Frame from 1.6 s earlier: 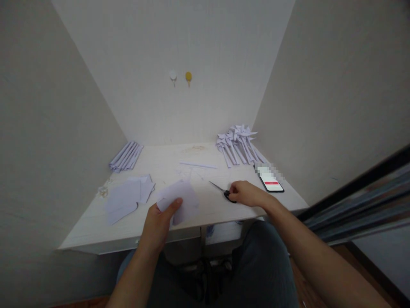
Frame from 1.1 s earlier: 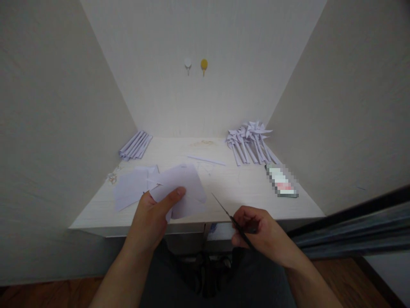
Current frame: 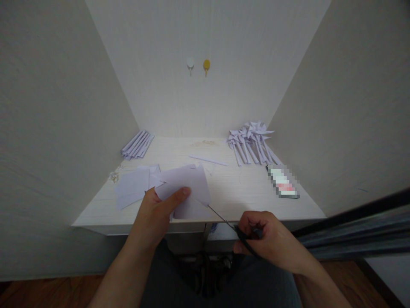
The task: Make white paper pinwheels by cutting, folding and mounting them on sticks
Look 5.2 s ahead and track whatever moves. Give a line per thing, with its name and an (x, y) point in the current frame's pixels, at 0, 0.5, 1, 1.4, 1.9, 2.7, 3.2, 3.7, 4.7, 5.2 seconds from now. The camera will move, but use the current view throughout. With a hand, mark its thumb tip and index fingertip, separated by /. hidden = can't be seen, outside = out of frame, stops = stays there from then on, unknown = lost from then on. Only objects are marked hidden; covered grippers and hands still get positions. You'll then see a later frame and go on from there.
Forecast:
black-handled scissors: (234, 228) (245, 189) (245, 189) (237, 193) (225, 225) (225, 223) (224, 222) (229, 224) (245, 193) (228, 219)
white paper square: (186, 190) (208, 216) (203, 195) (195, 192) (179, 185) (179, 185) (180, 186) (179, 186) (202, 193) (187, 183)
left hand: (192, 186)/(188, 181) (211, 214)/(213, 213) (200, 193)/(198, 187) (199, 189)/(196, 185) (185, 180)/(182, 170) (186, 182)/(180, 171) (186, 182)/(183, 173) (186, 185)/(183, 180) (211, 196)/(209, 195) (193, 185)/(192, 181)
right hand: (234, 247)/(245, 242) (225, 207)/(235, 198) (226, 196)/(237, 195) (218, 205)/(229, 204) (219, 246)/(229, 239) (219, 240)/(231, 238) (219, 239)/(230, 237) (224, 241)/(232, 233) (223, 200)/(235, 201) (220, 238)/(229, 232)

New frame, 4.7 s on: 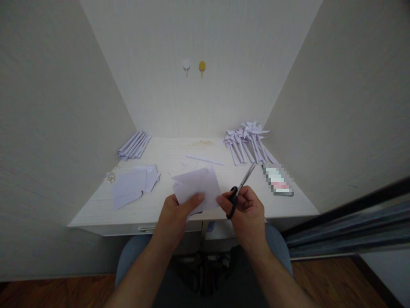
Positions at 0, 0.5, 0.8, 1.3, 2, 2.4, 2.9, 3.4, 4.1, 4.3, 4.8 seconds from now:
black-handled scissors: (238, 190) (222, 215) (221, 220) (222, 220) (222, 221) (222, 220) (225, 221) (241, 186) (252, 178) (246, 179) (237, 186)
white paper square: (197, 191) (182, 181) (183, 181) (184, 182) (184, 183) (184, 183) (187, 181) (203, 208) (211, 180) (209, 178) (196, 181)
left hand: (205, 193)/(204, 193) (188, 182)/(187, 179) (188, 183)/(186, 179) (188, 183)/(187, 180) (188, 184)/(187, 182) (188, 184)/(187, 183) (189, 182)/(190, 183) (204, 207)/(203, 212) (199, 189)/(203, 182) (209, 199)/(211, 187) (197, 182)/(199, 176)
right hand: (217, 196)/(229, 198) (214, 233)/(223, 228) (214, 238)/(226, 232) (215, 236)/(229, 233) (218, 235)/(229, 233) (218, 235)/(230, 234) (221, 239)/(232, 237) (225, 198)/(236, 191) (230, 186)/(241, 187) (226, 184)/(236, 186) (215, 189)/(227, 189)

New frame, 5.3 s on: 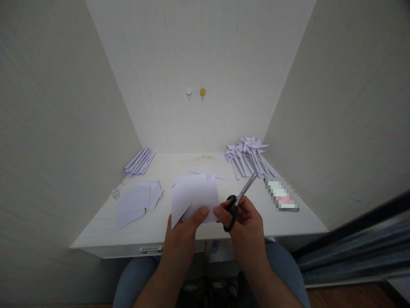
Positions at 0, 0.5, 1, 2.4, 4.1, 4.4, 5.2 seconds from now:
black-handled scissors: (236, 202) (232, 232) (232, 243) (232, 245) (256, 197) (247, 198) (222, 218)
white paper square: (194, 199) (180, 195) (183, 201) (184, 200) (207, 221) (210, 222) (175, 217)
right hand: (213, 209)/(225, 209) (223, 253)/(230, 249) (229, 265)/(240, 260) (228, 265)/(245, 262) (235, 204)/(246, 200) (232, 204)/(243, 202) (222, 226)/(228, 228)

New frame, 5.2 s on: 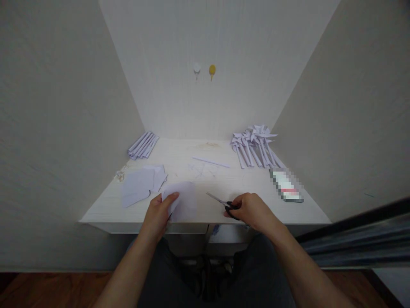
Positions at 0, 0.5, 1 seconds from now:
white paper square: (180, 200) (172, 197) (194, 217)
left hand: (181, 194)/(180, 193) (173, 191)/(173, 190) (193, 210)/(193, 207)
right hand: (226, 212)/(232, 214) (226, 204)/(231, 205) (223, 193)/(226, 196)

